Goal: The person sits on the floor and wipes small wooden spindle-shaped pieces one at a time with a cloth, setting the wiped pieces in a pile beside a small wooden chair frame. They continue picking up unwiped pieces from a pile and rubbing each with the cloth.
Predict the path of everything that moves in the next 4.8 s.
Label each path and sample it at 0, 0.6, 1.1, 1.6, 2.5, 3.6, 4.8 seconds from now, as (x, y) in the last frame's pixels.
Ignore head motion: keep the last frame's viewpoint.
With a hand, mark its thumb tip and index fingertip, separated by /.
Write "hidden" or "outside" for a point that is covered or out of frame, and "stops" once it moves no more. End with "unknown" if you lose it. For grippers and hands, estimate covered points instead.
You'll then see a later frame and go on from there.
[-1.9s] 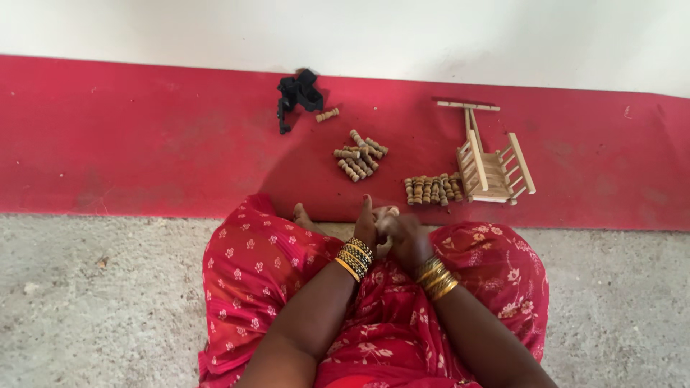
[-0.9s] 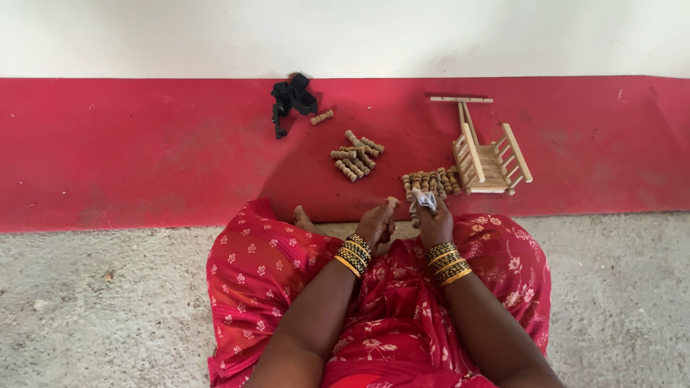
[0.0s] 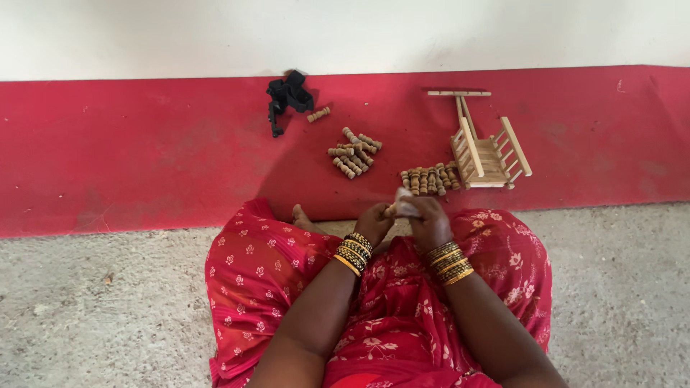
small grey-white cloth: (405, 204) (403, 205) (405, 216) (410, 210) (495, 172) (476, 177) (423, 182)
turned wooden spindle: (390, 210) (391, 211) hidden hidden (440, 186) (445, 180) (445, 180)
turned wooden spindle: (344, 167) (344, 167) (344, 167) (344, 167) (344, 167) (342, 171) (394, 182)
turned wooden spindle: (351, 165) (351, 165) (351, 165) (351, 165) (351, 165) (351, 165) (391, 197)
left hand: (396, 217)/(399, 211) (386, 208)/(380, 180) (379, 213)/(378, 189) (371, 238)/(361, 227) (432, 205)/(423, 187) (355, 188)/(325, 160) (380, 185)/(390, 184)
right hand: (410, 211)/(406, 197) (404, 211)/(397, 210) (409, 221)/(404, 216) (420, 216)/(408, 202) (488, 177)/(495, 162) (471, 183)/(470, 169) (419, 193)/(420, 175)

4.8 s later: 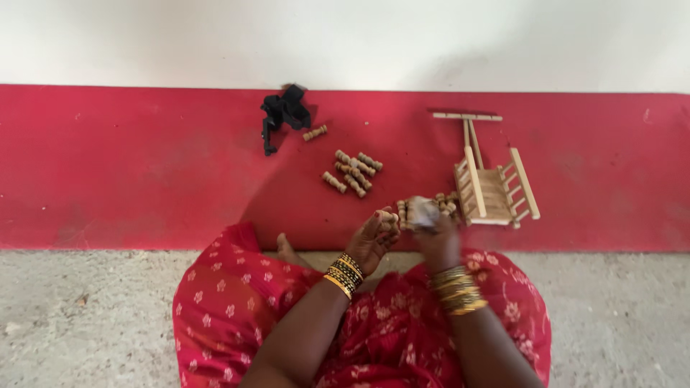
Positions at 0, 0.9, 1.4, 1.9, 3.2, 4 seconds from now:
small grey-white cloth: (423, 212) (393, 234) (395, 251) (400, 243) (412, 242) (373, 284)
turned wooden spindle: (387, 219) (373, 244) (387, 248) hidden hidden (364, 226)
turned wooden spindle: (386, 228) hidden hidden hidden (395, 264) hidden
left hand: (376, 214)/(388, 210) (369, 232)/(388, 233) (408, 265)/(387, 217) (409, 275)/(397, 225) (412, 272)/(395, 220) (370, 228)/(363, 214)
right hand: (417, 223)/(420, 205) (400, 251)/(394, 231) (403, 247)/(396, 244) (404, 262)/(397, 250) (426, 246)/(415, 239) (373, 285)/(368, 283)

